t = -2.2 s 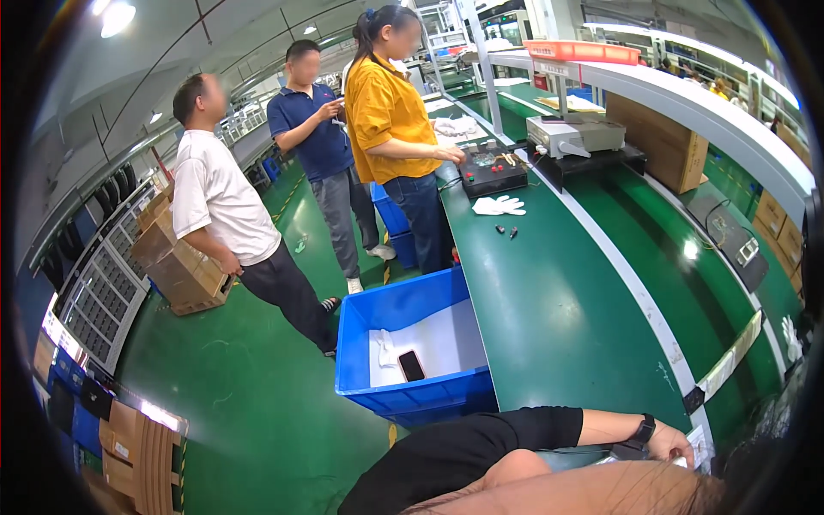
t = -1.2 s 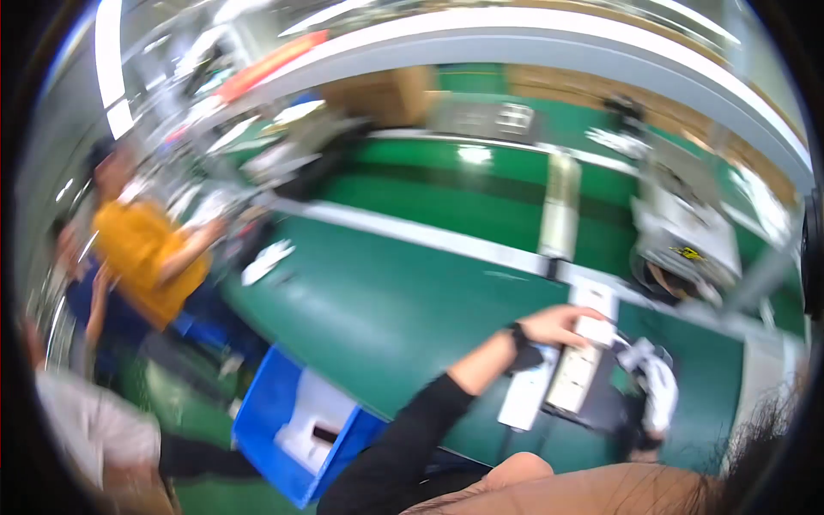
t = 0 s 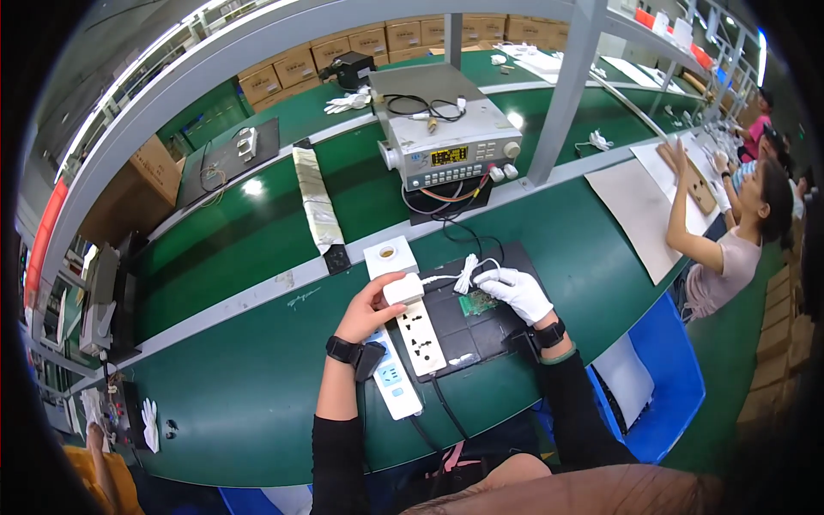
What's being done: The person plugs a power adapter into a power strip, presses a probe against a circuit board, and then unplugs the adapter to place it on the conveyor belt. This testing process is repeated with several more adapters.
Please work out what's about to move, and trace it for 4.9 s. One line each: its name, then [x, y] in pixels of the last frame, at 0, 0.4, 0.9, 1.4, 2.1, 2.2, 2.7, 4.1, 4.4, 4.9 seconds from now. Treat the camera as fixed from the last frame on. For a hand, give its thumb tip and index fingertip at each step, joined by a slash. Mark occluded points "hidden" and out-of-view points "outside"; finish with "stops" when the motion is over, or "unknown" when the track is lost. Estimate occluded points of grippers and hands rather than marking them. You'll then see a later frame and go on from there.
white power adapter with bundled cable: [403, 290] [404, 290] [405, 289] [408, 288] [302, 171] [321, 187] [389, 184] stops
right hand: [485, 286]/[478, 282] [481, 288]/[475, 283] [480, 290]/[476, 279] [482, 295]/[479, 272] [468, 285]/[460, 271] [467, 282]/[458, 269] [482, 269]/[471, 266] [489, 270]/[479, 267] stops

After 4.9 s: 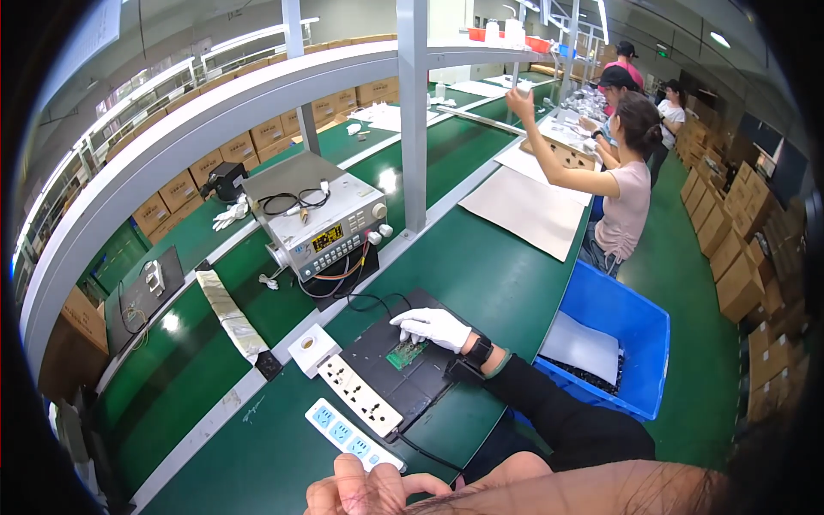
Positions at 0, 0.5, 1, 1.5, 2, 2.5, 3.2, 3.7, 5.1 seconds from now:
left hand: outside outside outside outside [432, 471]/[442, 462] [391, 380]/[376, 382] [363, 336]/[366, 345] [371, 337]/[372, 343] [370, 336]/[372, 344]
right hand: [404, 323]/[393, 323] [404, 324]/[393, 323] [404, 325]/[394, 324] [403, 325]/[392, 324] [406, 326]/[396, 326] [410, 320]/[399, 319] [409, 318]/[399, 316] [373, 350]/[361, 349] [383, 379]/[379, 383]

